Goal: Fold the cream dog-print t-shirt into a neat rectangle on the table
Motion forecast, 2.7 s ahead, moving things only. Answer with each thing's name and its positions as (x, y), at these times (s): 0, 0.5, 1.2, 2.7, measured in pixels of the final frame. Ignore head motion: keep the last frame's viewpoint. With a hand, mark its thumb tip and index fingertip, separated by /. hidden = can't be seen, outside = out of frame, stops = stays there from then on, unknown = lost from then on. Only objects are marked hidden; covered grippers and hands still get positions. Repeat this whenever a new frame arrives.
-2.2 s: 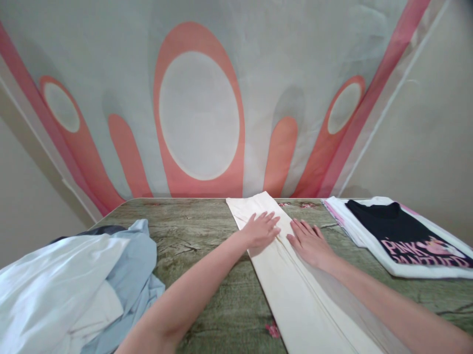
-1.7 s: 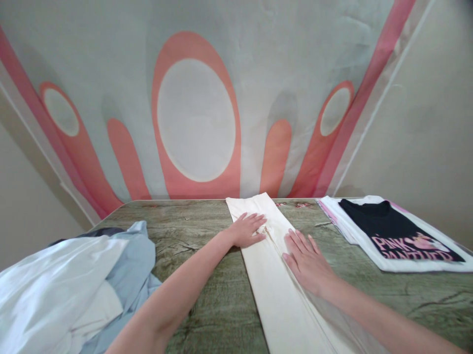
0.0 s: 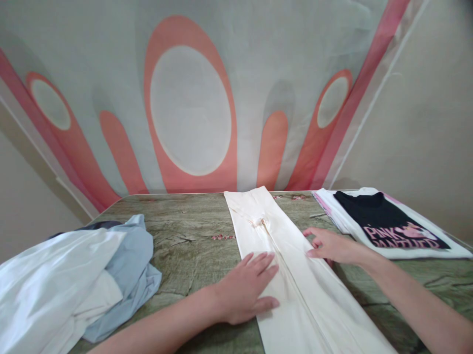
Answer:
cream dog-print t-shirt: (287, 267) (286, 268) (288, 268) (269, 259)
left hand: (280, 310)/(283, 270) (266, 276)/(269, 249) (282, 297)/(284, 262) (236, 211)/(233, 202)
right hand: (309, 254)/(303, 240) (307, 263)/(311, 260) (308, 272)/(327, 275) (271, 269)/(264, 244)

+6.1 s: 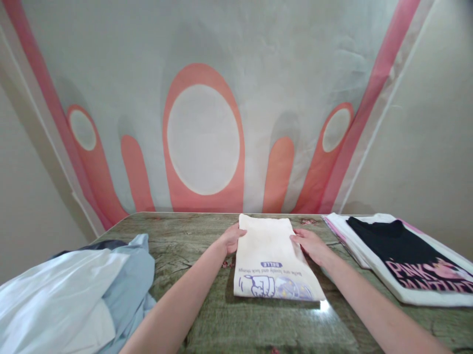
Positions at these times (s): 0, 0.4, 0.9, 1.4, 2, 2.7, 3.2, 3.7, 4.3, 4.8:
cream dog-print t-shirt: (272, 258) (271, 257) (271, 258) (271, 258) (271, 258) (271, 258) (271, 258) (272, 260) (266, 225) (263, 267)
left hand: (251, 235)/(254, 223) (250, 236)/(250, 219) (250, 236)/(247, 218) (300, 288)/(305, 270) (306, 314)/(305, 275) (295, 297)/(295, 266) (251, 236)/(253, 221) (248, 226)/(247, 217) (255, 198)/(252, 193) (232, 295)/(232, 295)
right hand: (290, 238)/(287, 233) (292, 238)/(291, 228) (294, 240)/(292, 228) (292, 235)/(294, 228) (291, 224)/(292, 218) (267, 237)/(263, 227) (283, 225)/(284, 217) (286, 227)/(291, 215) (292, 201)/(291, 198) (313, 298)/(300, 300)

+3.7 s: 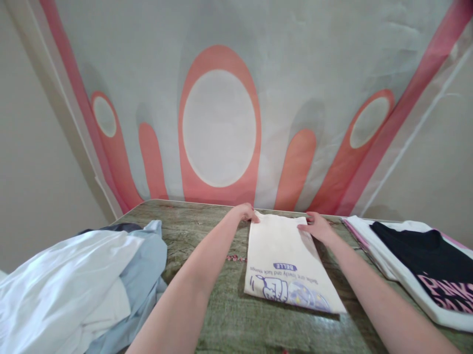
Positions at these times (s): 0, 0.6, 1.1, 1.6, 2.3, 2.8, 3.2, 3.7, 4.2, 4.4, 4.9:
cream dog-print t-shirt: (285, 259) (286, 222) (279, 266) (283, 286) (275, 275) (275, 262) (273, 258) (272, 256) stops
left hand: (259, 221)/(259, 212) (271, 193)/(268, 187) (244, 291)/(244, 290) (268, 330)/(278, 295) (248, 311)/(267, 288) (265, 296)/(271, 268) (246, 266)/(255, 250) (233, 247)/(233, 242) (241, 248)/(240, 232) (242, 241)/(244, 227) (259, 273)/(266, 257)
right hand: (299, 226)/(306, 213) (311, 199)/(309, 195) (332, 305)/(317, 305) (336, 316)/(312, 295) (281, 234)/(292, 239) (309, 279)/(327, 297) (313, 248)/(312, 243) (310, 271)/(307, 266) (308, 266)/(307, 257) (305, 273)/(305, 264) (304, 261)/(295, 248)

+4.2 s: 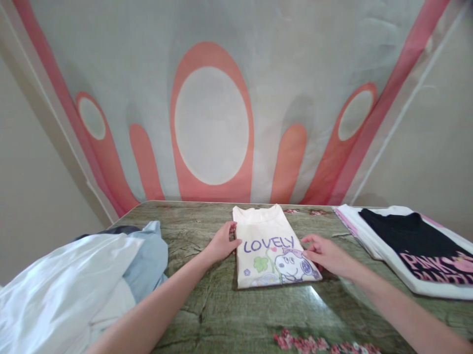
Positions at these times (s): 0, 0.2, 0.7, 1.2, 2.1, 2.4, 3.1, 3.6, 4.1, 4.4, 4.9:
left hand: (239, 241)/(238, 227) (241, 235)/(242, 222) (258, 263)/(263, 247) (272, 292)/(274, 257) (274, 288)/(278, 256) (276, 289)/(278, 255) (273, 289)/(276, 260) (254, 259)/(251, 237) (248, 244)/(236, 226) (264, 264)/(259, 242) (267, 268)/(260, 243)
right hand: (303, 253)/(302, 245) (301, 260)/(300, 251) (299, 248)/(290, 237) (285, 275)/(279, 248) (280, 322)/(278, 271) (281, 316)/(278, 272) (310, 281)/(290, 269) (288, 264)/(283, 241) (286, 268)/(284, 244) (288, 265)/(286, 241) (295, 262)/(294, 241)

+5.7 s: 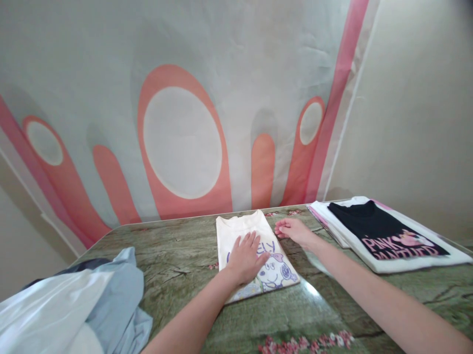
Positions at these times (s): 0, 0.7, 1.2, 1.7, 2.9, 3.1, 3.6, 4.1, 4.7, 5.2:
right hand: (278, 230)/(276, 227) (273, 231)/(276, 238) (273, 236)/(278, 241) (274, 237)/(276, 243) (278, 245)/(285, 250) (280, 246)/(285, 249) (281, 245)/(282, 246) (276, 232)/(277, 233) (277, 232)/(265, 227) (283, 236)/(267, 227)

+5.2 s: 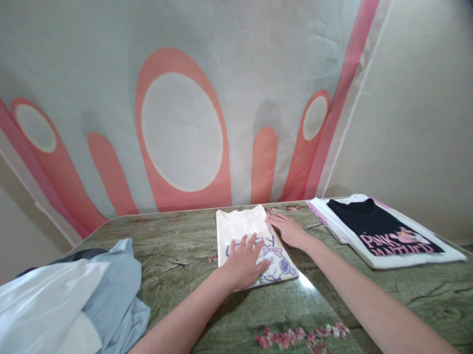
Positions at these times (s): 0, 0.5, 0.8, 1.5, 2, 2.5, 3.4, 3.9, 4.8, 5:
cream dog-print t-shirt: (251, 245) (259, 238) (259, 239) (257, 238) (263, 236) (263, 249) (262, 256) (266, 271) (277, 345) (277, 349)
left hand: (270, 262)/(265, 242) (255, 259)/(253, 234) (282, 279)/(281, 251) (287, 294)/(289, 265) (242, 277)/(260, 254) unknown
right hand: (281, 230)/(266, 221) (287, 229)/(280, 233) (290, 231)/(286, 233) (294, 215)/(290, 209) (299, 234)/(300, 234) (288, 226)/(289, 229) (298, 241)/(302, 242) (309, 262)/(316, 260) outside/(330, 348) (343, 349)/(328, 349)

